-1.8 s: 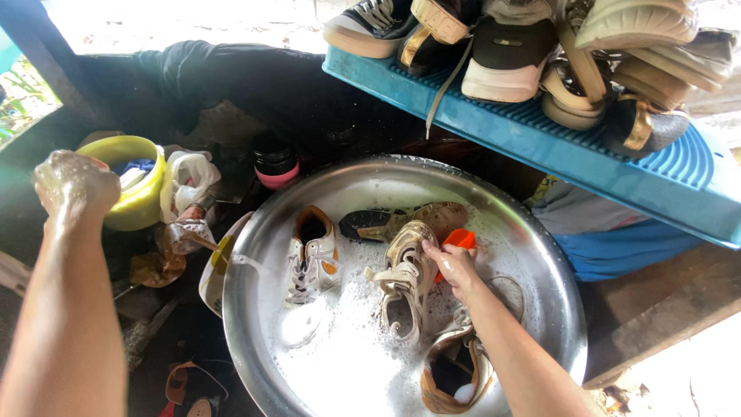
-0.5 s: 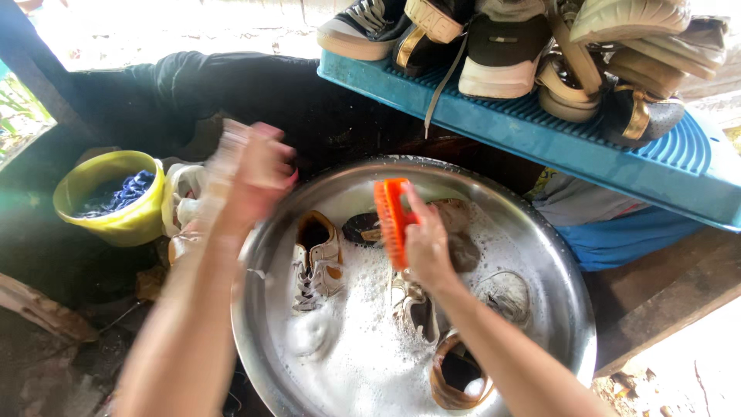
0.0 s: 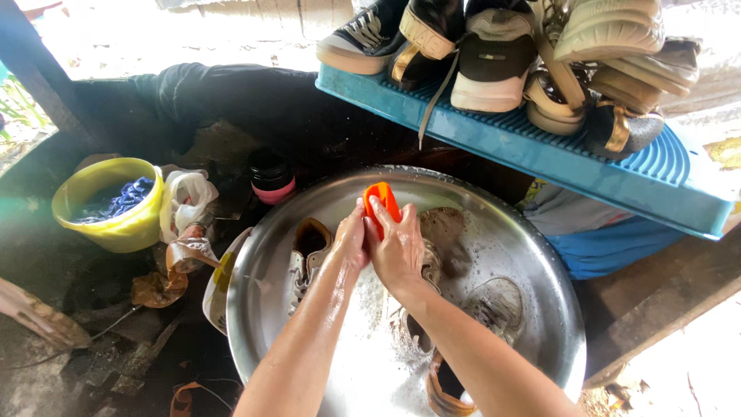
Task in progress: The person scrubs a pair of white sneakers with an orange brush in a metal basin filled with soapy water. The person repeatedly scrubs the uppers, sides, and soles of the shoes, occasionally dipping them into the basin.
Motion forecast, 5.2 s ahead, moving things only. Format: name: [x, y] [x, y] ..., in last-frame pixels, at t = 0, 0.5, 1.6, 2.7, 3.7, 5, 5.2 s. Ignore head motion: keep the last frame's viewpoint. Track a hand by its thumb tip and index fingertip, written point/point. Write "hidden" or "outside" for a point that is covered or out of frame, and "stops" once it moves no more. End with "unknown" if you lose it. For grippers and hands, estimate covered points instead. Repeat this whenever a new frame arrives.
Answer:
orange scrub brush: [381, 206] [443, 210] [453, 236] [464, 226] [409, 233] [412, 275] [460, 247]
off-white chunky sneaker: [417, 303] [417, 303] [432, 285] [456, 251] [391, 271] [425, 277] [427, 277]
pale soap bar: [287, 178] [265, 172] [105, 207] stops
left hand: [358, 202]/[379, 207] [295, 195]/[304, 181] [427, 312]/[420, 322] [386, 231]/[416, 235] [393, 229]/[416, 231] [386, 231]/[412, 233] [380, 233]/[394, 235]
right hand: [370, 222]/[374, 199] [454, 196]/[453, 189] [466, 226]/[442, 224] [451, 221]/[489, 190] [408, 218]/[410, 196] [408, 261]/[408, 244] [448, 255]/[464, 215]

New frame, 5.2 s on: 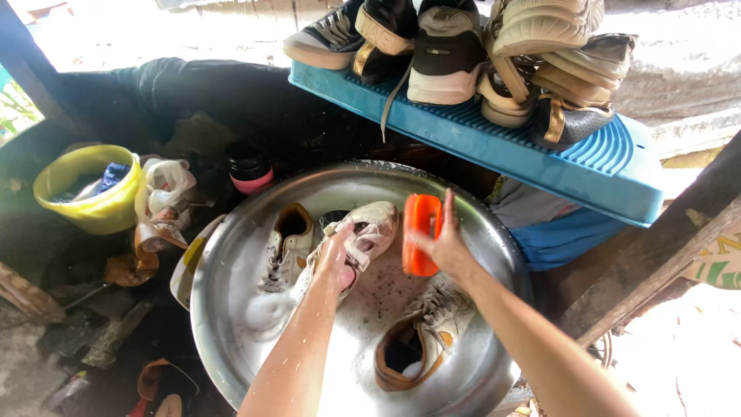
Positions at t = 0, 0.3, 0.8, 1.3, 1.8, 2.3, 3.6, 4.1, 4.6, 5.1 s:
orange scrub brush: [421, 234] [443, 271] [378, 196] [398, 190] [359, 206] [352, 217] [361, 213] [396, 196] [399, 207] [359, 191]
off-white chunky sneaker: [353, 243] [353, 242] [328, 249] [341, 224] [327, 232] [318, 230] [333, 226] [333, 223] [331, 217] [311, 233]
left hand: [347, 217]/[363, 221] [362, 223]/[363, 221] [362, 215]/[367, 215] [378, 234]/[371, 231] [379, 236]/[386, 233] [373, 240]/[383, 229] [379, 247]/[386, 236] [374, 240]/[381, 240] [378, 226]/[376, 219] [315, 204]/[318, 206]
right hand: [408, 240]/[429, 205] [425, 298]/[416, 277] [366, 195]/[382, 175] [396, 208]/[395, 159] [353, 244]/[352, 195] [369, 231]/[361, 192] [359, 233]/[353, 198] [400, 224]/[395, 184] [399, 198]/[393, 192] [397, 304]/[384, 281]

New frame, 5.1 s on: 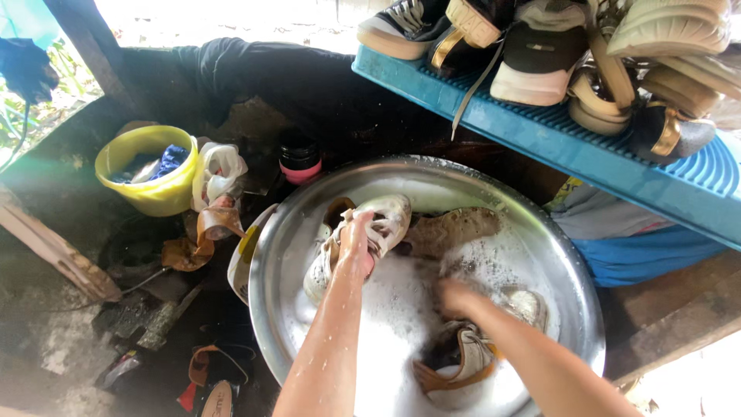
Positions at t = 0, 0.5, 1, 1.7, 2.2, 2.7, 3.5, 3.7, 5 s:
orange scrub brush: [430, 199] [385, 177] [405, 214] [457, 194] [440, 203] [429, 232] [442, 227] [465, 197] [474, 196]
off-white chunky sneaker: [362, 240] [354, 237] [363, 243] [407, 230] [400, 224] [379, 239] [380, 238] [386, 242] [392, 236]
left hand: [369, 209]/[370, 210] [365, 210]/[384, 207] [386, 205]/[404, 205] [407, 219]/[413, 211] [405, 217]/[410, 220] [411, 223]/[414, 210] [425, 226]/[433, 214] [435, 221]/[439, 220] [440, 224]/[446, 213]
right hand: [450, 318]/[433, 291] [376, 195]/[387, 149] [398, 217]/[432, 188] [441, 196]/[453, 181] [428, 216]/[435, 186] [420, 224]/[429, 204] [436, 219]/[442, 205] [456, 190]/[459, 185] [461, 199]/[473, 183]

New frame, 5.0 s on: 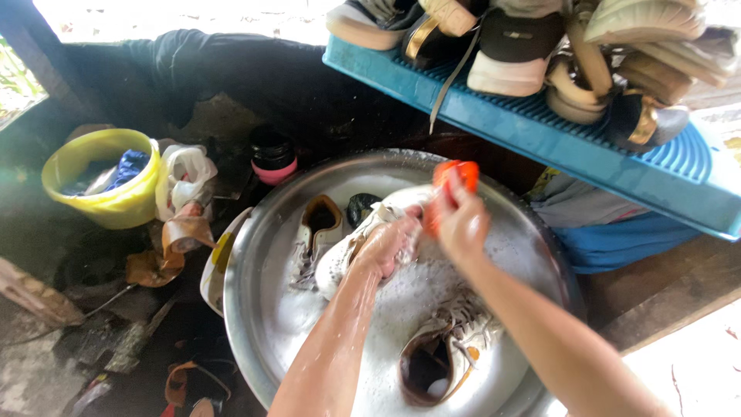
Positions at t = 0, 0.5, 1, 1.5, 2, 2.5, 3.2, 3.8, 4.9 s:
orange scrub brush: [450, 191] [443, 204] [422, 190] [404, 227] [394, 238] [390, 203] [443, 250] [452, 195] [416, 241]
off-white chunky sneaker: [370, 236] [368, 233] [370, 237] [394, 222] [389, 226] [377, 222] [404, 216] [397, 236] [404, 236]
left hand: [419, 221]/[424, 210] [409, 237]/[413, 216] [416, 236]/[424, 224] [373, 191]/[415, 191] [358, 190]/[406, 198] [370, 197]/[397, 196] [384, 193]/[402, 195] [382, 208]/[411, 209] [363, 207]/[418, 216]
right hand: [438, 195]/[448, 178] [430, 201]/[441, 187] [415, 193]/[421, 187] [396, 220]/[407, 191] [378, 240]/[386, 212] [382, 222]/[388, 203] [442, 247]/[446, 243] [476, 202]/[446, 190] [412, 244]/[410, 218]

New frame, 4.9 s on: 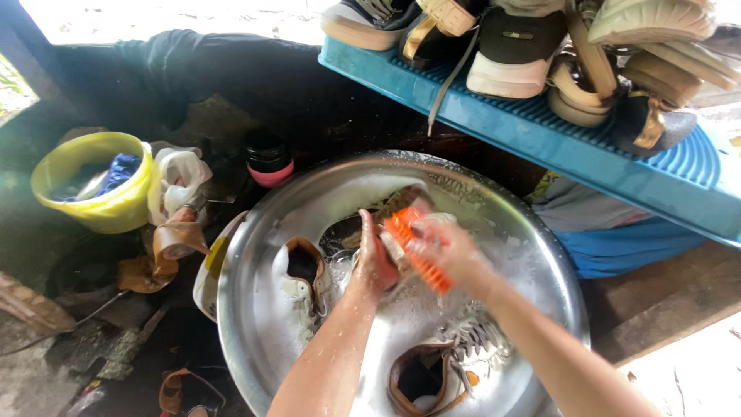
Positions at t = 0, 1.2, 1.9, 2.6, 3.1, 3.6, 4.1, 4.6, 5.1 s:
orange scrub brush: [416, 247] [429, 223] [471, 250] [405, 196] [390, 218] [389, 223] [455, 218] [397, 258] [396, 241]
off-white chunky sneaker: [403, 241] [367, 247] [397, 228] [362, 247] [375, 234] [372, 234] [366, 238] [364, 246] [373, 247]
left hand: [361, 211]/[418, 221] [376, 208]/[421, 214] [366, 194]/[409, 202] [387, 213]/[412, 212] [382, 211]/[410, 206] [377, 215]/[403, 207] [393, 214]/[420, 219] [370, 212]/[405, 221] [382, 212]/[411, 219]
right hand: [410, 250]/[409, 223] [449, 207]/[418, 213] [462, 241]/[484, 242] [393, 213]/[411, 207] [380, 224]/[387, 205] [376, 229]/[384, 212] [446, 214]/[452, 208] [392, 256]/[394, 236] [386, 245]/[391, 229]

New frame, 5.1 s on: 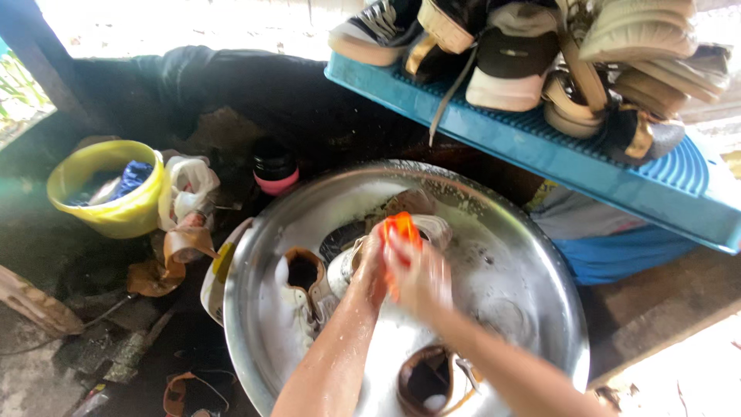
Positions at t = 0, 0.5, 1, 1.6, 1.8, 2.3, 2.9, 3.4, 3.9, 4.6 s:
orange scrub brush: [398, 243] [407, 200] [409, 190] [467, 234] [393, 224] [400, 230] [425, 180] [455, 230] [424, 226] [430, 205]
off-white chunky sneaker: [375, 250] [367, 245] [360, 241] [386, 235] [368, 241] [377, 232] [374, 234] [379, 231] [372, 229] [367, 229]
left hand: [384, 216]/[413, 222] [392, 215]/[415, 216] [391, 212]/[407, 207] [385, 215]/[396, 208] [391, 219]/[407, 214] [380, 212]/[407, 207] [395, 213]/[416, 205] [367, 209]/[390, 212] [397, 222]/[415, 224] [394, 219]/[411, 215]
right hand: [388, 247]/[393, 231] [395, 216]/[401, 205] [397, 205]/[407, 189] [447, 225]/[453, 219] [386, 235]/[398, 215] [389, 246]/[395, 225] [409, 191]/[420, 181] [447, 221]/[455, 215] [412, 234]/[435, 200] [418, 205]/[446, 183]

